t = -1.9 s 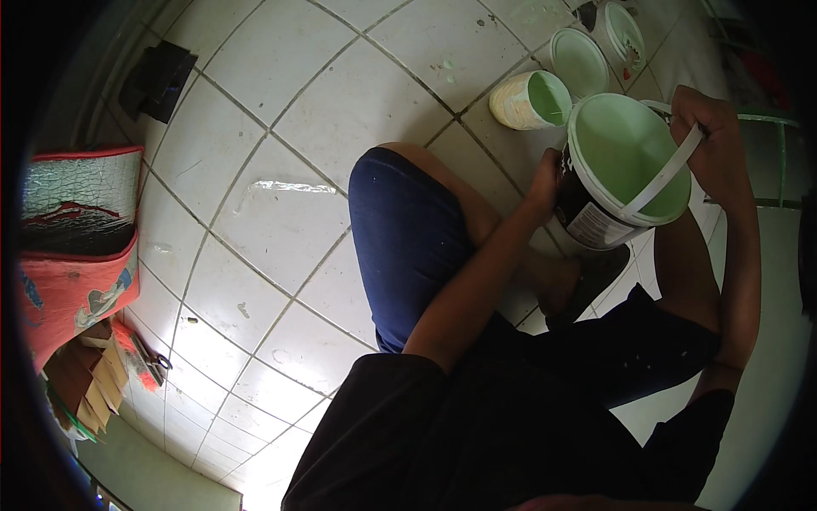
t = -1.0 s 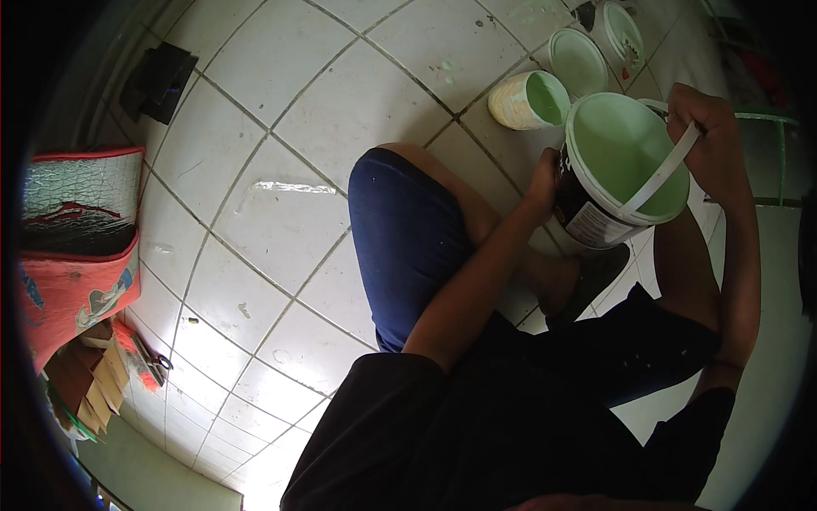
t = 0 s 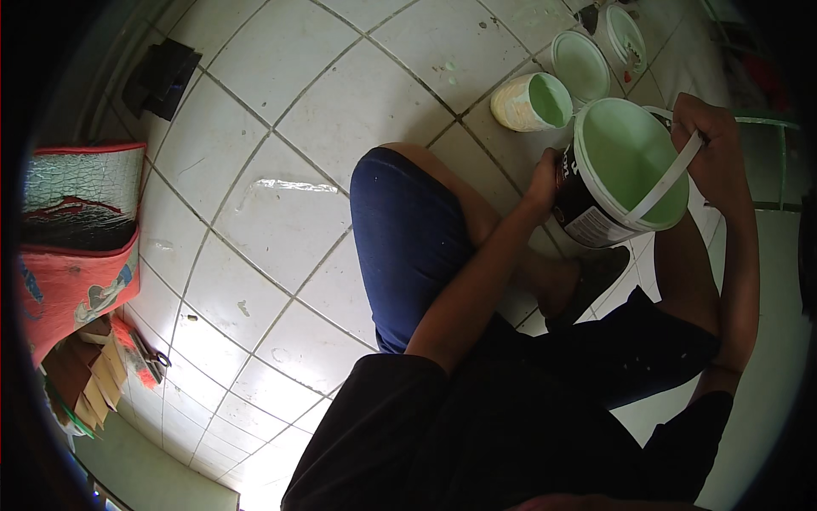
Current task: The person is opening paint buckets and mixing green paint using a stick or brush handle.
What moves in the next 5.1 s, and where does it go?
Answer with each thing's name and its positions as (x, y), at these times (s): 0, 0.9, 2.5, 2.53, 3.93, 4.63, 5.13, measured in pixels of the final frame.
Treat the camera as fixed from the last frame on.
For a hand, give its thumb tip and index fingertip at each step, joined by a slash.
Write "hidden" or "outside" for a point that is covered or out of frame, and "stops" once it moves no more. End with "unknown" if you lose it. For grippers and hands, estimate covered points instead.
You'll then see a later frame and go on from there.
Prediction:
black paint bucket with white rim and handle: (622, 172) (621, 172) (622, 168) (621, 167) (605, 164) (597, 167) (597, 168)
left hand: (553, 149)/(574, 163) (552, 149)/(577, 159) (557, 151)/(573, 161) (555, 150)/(573, 159) (528, 144)/(550, 143) (518, 144)/(524, 151) (531, 156)/(527, 155)
right hand: (682, 129)/(700, 134) (686, 132)/(703, 138) (695, 133)/(707, 140) (695, 132)/(706, 138) (697, 166)/(707, 167) (689, 189)/(696, 188) (680, 201)/(688, 198)

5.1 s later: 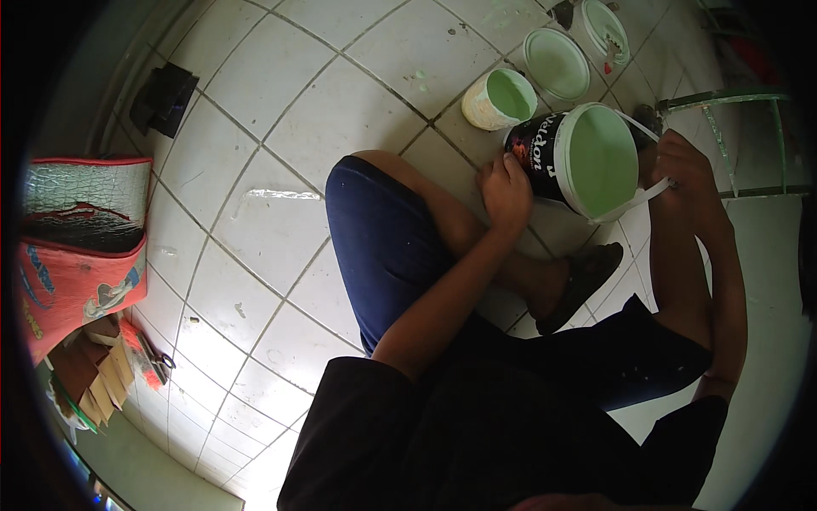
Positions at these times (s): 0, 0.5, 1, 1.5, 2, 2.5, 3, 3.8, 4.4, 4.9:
black paint bucket with white rim and handle: (576, 161) (585, 163) stops
left hand: (510, 155)/(508, 155) (533, 151)/(537, 135) (543, 144)/(551, 122) (550, 130)/(550, 111) (523, 143)/(540, 135) (452, 99)/(480, 86) (482, 117)/(505, 49) (468, 132)/(508, 90) (476, 142)/(499, 103) (482, 136)/(494, 99)
right hand: (664, 185)/(670, 180) (665, 194)/(670, 189) (648, 161)/(629, 105) (619, 143)/(595, 127) (601, 127)/(580, 123) (596, 129)/(575, 139) (513, 133)/(557, 93) (500, 138)/(514, 101) (498, 140)/(513, 113) (501, 147)/(530, 123)

